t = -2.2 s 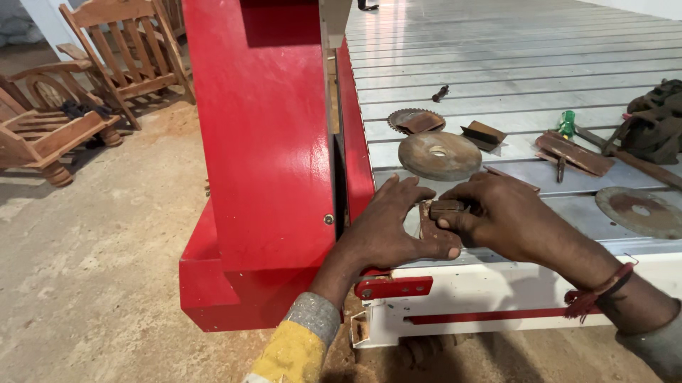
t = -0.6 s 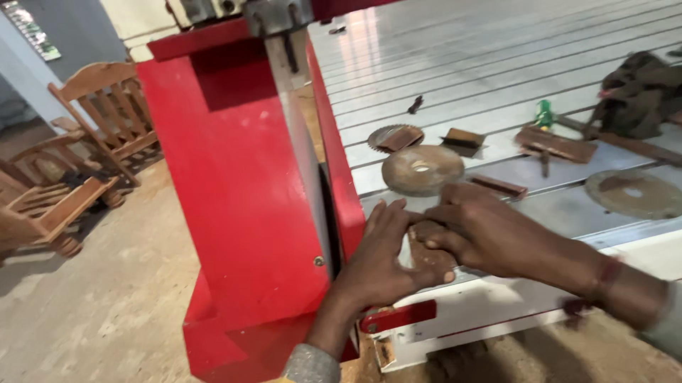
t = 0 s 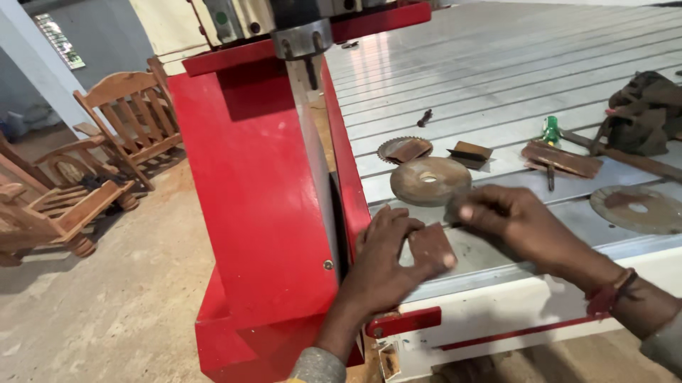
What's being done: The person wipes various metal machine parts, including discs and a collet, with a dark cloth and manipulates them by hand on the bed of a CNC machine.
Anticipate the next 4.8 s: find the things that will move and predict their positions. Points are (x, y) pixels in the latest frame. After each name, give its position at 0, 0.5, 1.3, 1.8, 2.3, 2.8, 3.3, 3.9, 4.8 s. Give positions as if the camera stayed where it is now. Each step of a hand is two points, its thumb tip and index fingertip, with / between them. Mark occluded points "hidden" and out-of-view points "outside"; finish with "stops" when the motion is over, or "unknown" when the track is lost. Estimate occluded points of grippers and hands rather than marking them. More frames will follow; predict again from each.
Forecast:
reddish-brown sandpaper piece: (430, 246) (415, 228) (435, 233) (436, 238) (442, 217) (437, 253) (441, 256) (435, 267) (433, 260)
small dark metal collet: (456, 207) (470, 202) (460, 225) (467, 212) (466, 215) (465, 218) (463, 222) (445, 251) (458, 258)
left hand: (449, 265)/(420, 229) (389, 211)/(395, 232) (421, 219)/(436, 239) (418, 230)/(425, 202) (424, 206)/(430, 198) (403, 246)/(409, 238) (435, 278)/(425, 248) (442, 288)/(422, 244) (439, 280)/(410, 236)
right hand: (464, 211)/(454, 203) (472, 193)/(461, 192) (435, 258)/(426, 207) (456, 214)/(441, 212) (467, 213)/(461, 199) (453, 234)/(444, 235) (474, 206)/(440, 197) (448, 266)/(433, 240) (465, 273)/(457, 251)

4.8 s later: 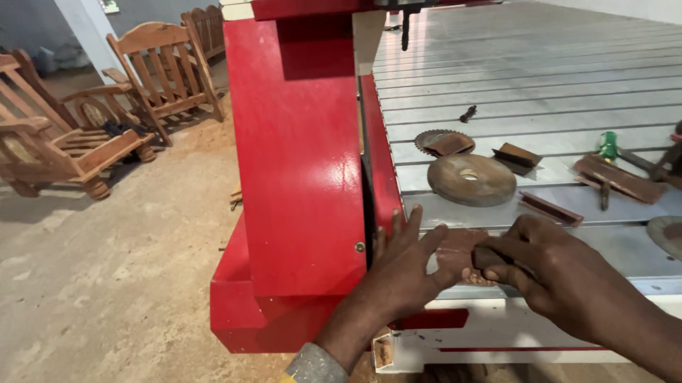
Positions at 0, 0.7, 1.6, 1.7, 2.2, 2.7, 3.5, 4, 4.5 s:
small dark metal collet: (488, 257) (486, 262) (453, 231) (455, 236) (489, 257) (457, 236) (461, 233) (454, 232) (482, 255)
left hand: (467, 274)/(441, 228) (459, 271)/(435, 224) (457, 271)/(434, 220) (459, 272)/(434, 218) (460, 270)/(430, 218) (460, 270)/(429, 218) (460, 269)/(428, 218) (462, 271)/(422, 217) (455, 269)/(428, 215)
right hand: (494, 273)/(487, 250) (482, 275)/(468, 252) (462, 243)/(454, 230) (460, 247)/(457, 236) (486, 266)/(486, 259) (459, 247)/(453, 238) (461, 239)/(459, 236) (454, 240)/(449, 237) (483, 263)/(478, 252)

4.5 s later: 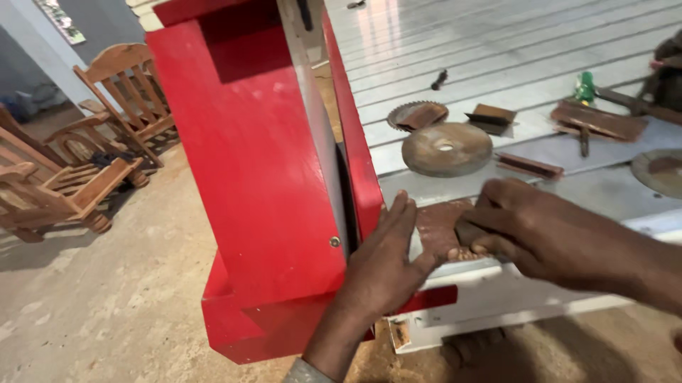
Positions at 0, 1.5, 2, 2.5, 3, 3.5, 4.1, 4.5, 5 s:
reddish-brown sandpaper piece: (443, 229) (437, 230) (439, 229) (442, 244) (437, 246) (437, 237) (442, 243) (436, 241) (436, 241)
small dark metal collet: (469, 233) (449, 217) (468, 235) (441, 217) (432, 214) (458, 228) (430, 211) (424, 210) (431, 216)
right hand: (471, 242)/(465, 230) (453, 225)/(455, 219) (474, 239)/(468, 232) (443, 226)/(448, 222) (434, 227)/(444, 225) (463, 247)/(461, 232) (434, 220)/(435, 215) (427, 222)/(433, 215) (437, 230)/(440, 222)

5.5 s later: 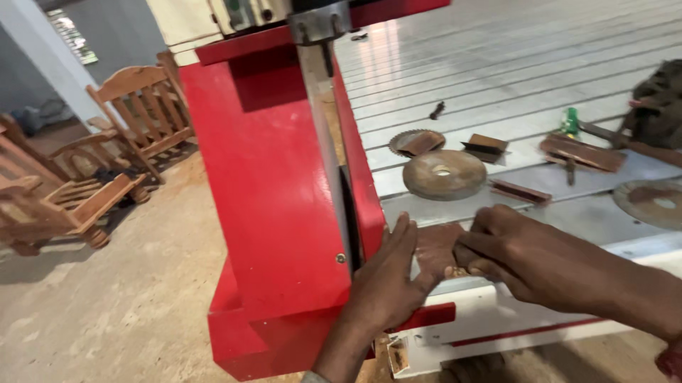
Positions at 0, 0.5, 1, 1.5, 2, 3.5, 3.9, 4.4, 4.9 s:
reddish-brown sandpaper piece: (440, 248) (439, 253) (439, 258) (434, 256) (437, 248) (453, 253) stops
small dark metal collet: (466, 254) (453, 238) (426, 229) (438, 238) (462, 250) (453, 206) (464, 211) (448, 229) (447, 223)
left hand: (443, 273)/(409, 223) (448, 270)/(412, 220) (450, 272)/(412, 221) (449, 269)/(408, 218) (450, 272)/(411, 223) (450, 272)/(419, 224) (451, 268)/(416, 224) (453, 266)/(416, 220) (450, 265)/(426, 221)
right hand: (464, 263)/(462, 253) (449, 251)/(449, 244) (430, 238)/(432, 231) (452, 252)/(450, 245) (458, 257)/(456, 246) (458, 192)/(444, 195) (477, 196)/(454, 209) (445, 237)/(439, 224) (447, 224)/(447, 220)

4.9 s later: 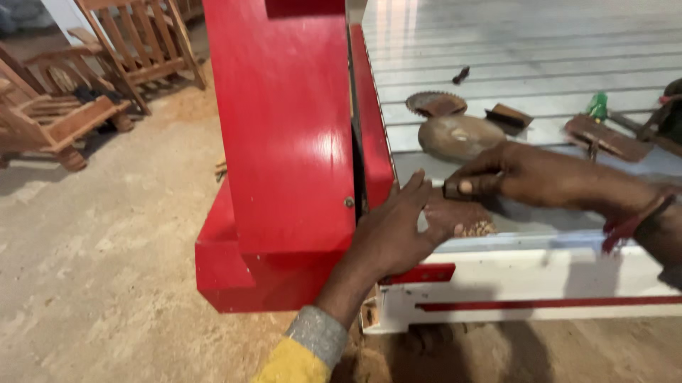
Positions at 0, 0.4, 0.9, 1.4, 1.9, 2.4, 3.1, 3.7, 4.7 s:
reddish-brown sandpaper piece: (456, 215) (455, 214) (451, 208) (442, 218) (438, 213) (448, 208) (443, 218) (446, 206) (438, 221)
small dark metal collet: (457, 188) (458, 191) (484, 209) (444, 193) (460, 205) (474, 215) (441, 192) (475, 215) (444, 199)
left hand: (456, 228)/(436, 183) (458, 228)/(435, 185) (459, 228)/(428, 177) (457, 227)/(436, 185) (457, 229)/(420, 181) (461, 230)/(429, 178) (452, 230)/(419, 177) (447, 226)/(421, 175) (447, 233)/(410, 177)
right hand: (459, 188)/(456, 186) (460, 197)/(470, 182) (490, 220)/(473, 194) (445, 203)/(442, 186) (458, 223)/(452, 194) (478, 232)/(469, 207) (441, 197)/(433, 185) (470, 228)/(460, 210) (446, 207)/(439, 193)

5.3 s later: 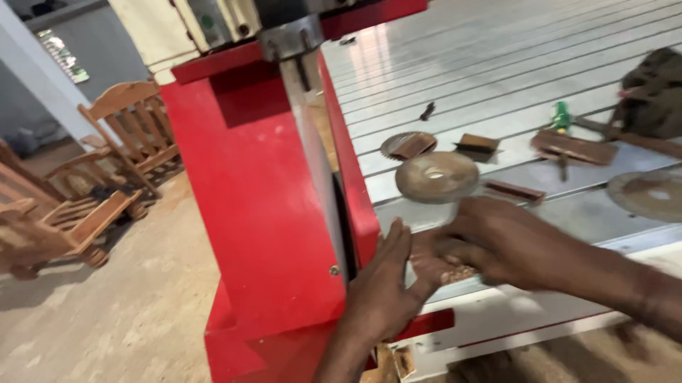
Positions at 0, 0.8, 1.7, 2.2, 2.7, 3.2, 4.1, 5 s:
small dark metal collet: (450, 247) (432, 245) (412, 235) (436, 251) (460, 261) (426, 239) (415, 239) (443, 253)
right hand: (446, 258)/(435, 246) (432, 255)/(426, 250) (414, 240)/(413, 234) (444, 260)/(440, 256) (462, 270)/(457, 267) (429, 251)/(437, 246) (423, 251)/(434, 252) (447, 261)/(450, 257)

